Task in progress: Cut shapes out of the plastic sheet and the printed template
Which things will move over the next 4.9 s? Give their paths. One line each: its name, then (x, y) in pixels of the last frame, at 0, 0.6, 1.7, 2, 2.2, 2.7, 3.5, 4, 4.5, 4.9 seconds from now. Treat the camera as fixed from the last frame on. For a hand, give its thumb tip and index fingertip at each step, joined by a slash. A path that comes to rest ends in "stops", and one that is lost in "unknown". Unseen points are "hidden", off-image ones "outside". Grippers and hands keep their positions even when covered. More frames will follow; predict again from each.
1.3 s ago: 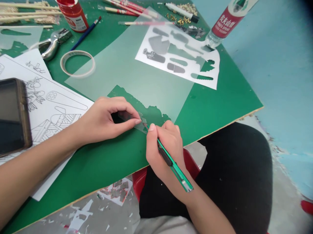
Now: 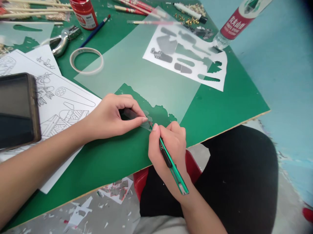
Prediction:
left hand: (146, 120)/(143, 121) (147, 120)/(144, 121) (147, 120)/(144, 121) (147, 120)/(144, 120) (147, 119)/(144, 120) (148, 118)/(143, 119) (148, 116)/(143, 117) stops
right hand: (155, 127)/(160, 149) (155, 128)/(160, 149) (155, 128)/(161, 150) (154, 128)/(160, 150) (156, 127)/(160, 150) (156, 127)/(159, 150) (156, 125)/(158, 148) (155, 122)/(154, 146) stops

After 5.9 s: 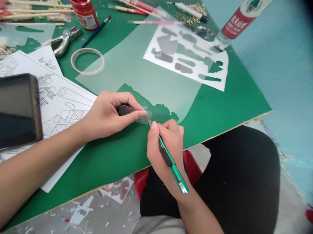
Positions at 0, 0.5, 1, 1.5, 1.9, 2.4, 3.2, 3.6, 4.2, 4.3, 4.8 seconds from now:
green utility knife: (169, 158) (169, 157) (197, 151) (190, 148) (191, 145) (220, 125) (198, 123) (286, 95) (306, 13) outside (299, 101)
translucent plastic sheet: (148, 72) (149, 70) (147, 67) (146, 68) (147, 70) (147, 74) (146, 74) (174, 62) hidden hidden (147, 96)
left hand: (148, 114)/(141, 115) (147, 113)/(142, 114) (139, 109)/(147, 100) (138, 117)/(139, 110) (139, 109)/(141, 103) (141, 114)/(146, 104) (142, 123)/(148, 123) (134, 119)/(147, 121) unknown
right hand: (153, 125)/(154, 147) (154, 125)/(157, 147) (184, 124)/(172, 148) (174, 123)/(172, 148) (161, 129)/(172, 144) (185, 110)/(191, 126) (171, 123)/(172, 117) (260, 81)/(254, 95) (272, 14)/(257, 19) unknown

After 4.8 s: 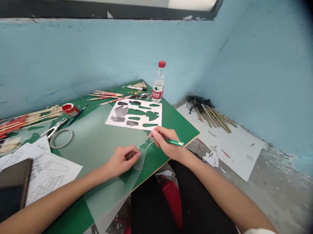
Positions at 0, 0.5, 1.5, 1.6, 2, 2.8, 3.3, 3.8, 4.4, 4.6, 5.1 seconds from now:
green utility knife: (169, 141) (177, 148) (190, 159) (190, 159) (187, 158) (185, 158) (185, 159) (185, 155) (185, 158) stops
translucent plastic sheet: (100, 155) (107, 143) (125, 136) (125, 136) (129, 136) stops
left hand: (143, 154)/(137, 158) (144, 158)/(146, 160) (153, 155)/(153, 158) (152, 155)/(153, 158) (154, 154)/(154, 158) (155, 153)/(153, 159) (154, 153)/(152, 159) stops
right hand: (152, 131)/(152, 138) (160, 144)/(163, 152) (172, 150)/(180, 165) (169, 153)/(176, 162) (168, 149)/(178, 162) (166, 151)/(178, 162) (166, 151)/(175, 163) (164, 152)/(175, 161) (164, 153)/(174, 161) (162, 154)/(174, 161) (164, 151)/(175, 161)

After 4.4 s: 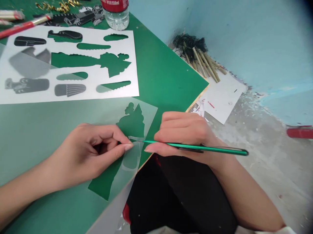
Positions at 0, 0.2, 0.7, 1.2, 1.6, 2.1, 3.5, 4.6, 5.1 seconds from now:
green utility knife: (194, 148) (191, 149) (193, 151) (192, 153) (192, 152) (195, 158) (196, 161) (196, 166) (197, 162)
translucent plastic sheet: (51, 129) (51, 128) (50, 130) (47, 132) (46, 131) (46, 132) (45, 133) (39, 137) (36, 139)
left hand: (127, 144)/(126, 154) (127, 143)/(125, 153) (128, 142)/(124, 151) (129, 142)/(123, 151) (130, 142)/(124, 148) (130, 143)/(124, 148) (130, 142)/(124, 146) (132, 142)/(125, 144) (131, 142)/(123, 148)
right hand: (145, 148)/(168, 153) (142, 151)/(168, 153) (145, 142)/(170, 155) (147, 141)/(178, 156) (145, 138)/(176, 156) (147, 135)/(177, 156) (147, 137)/(175, 158) (148, 136)/(177, 161) (145, 134)/(178, 164)

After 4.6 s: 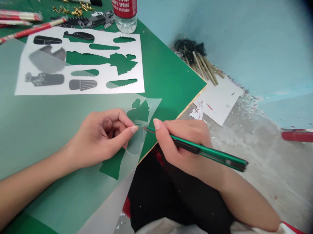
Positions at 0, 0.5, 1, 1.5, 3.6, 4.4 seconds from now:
green utility knife: (196, 148) (196, 144) (192, 155) (194, 162) (129, 73) (145, 84)
translucent plastic sheet: (63, 122) (61, 123) (59, 125) (61, 126) (51, 131) (53, 129)
left hand: (139, 132)/(133, 134) (138, 132)/(131, 137) (136, 136)/(125, 146) (138, 134)/(128, 145) (136, 128)/(134, 137) (134, 131)/(128, 141)
right hand: (155, 124)/(179, 146) (152, 122)/(180, 148) (150, 131)/(175, 148) (153, 134)/(176, 153) (85, 53)/(133, 103) (96, 30)/(154, 92)

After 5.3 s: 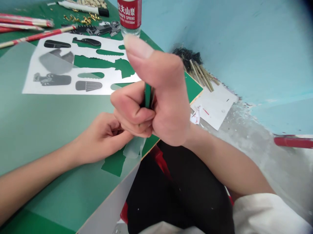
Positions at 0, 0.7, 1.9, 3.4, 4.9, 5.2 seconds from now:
green utility knife: (148, 96) (145, 100) (143, 103) hidden (193, 114) (194, 115)
left hand: (136, 133)/(120, 145) (136, 134)/(122, 145) (130, 134)/(120, 144) (135, 130)/(130, 138) (139, 128)/(142, 129) (141, 137)/(149, 132)
right hand: (101, 70)/(157, 104) (110, 83)/(161, 105) unknown

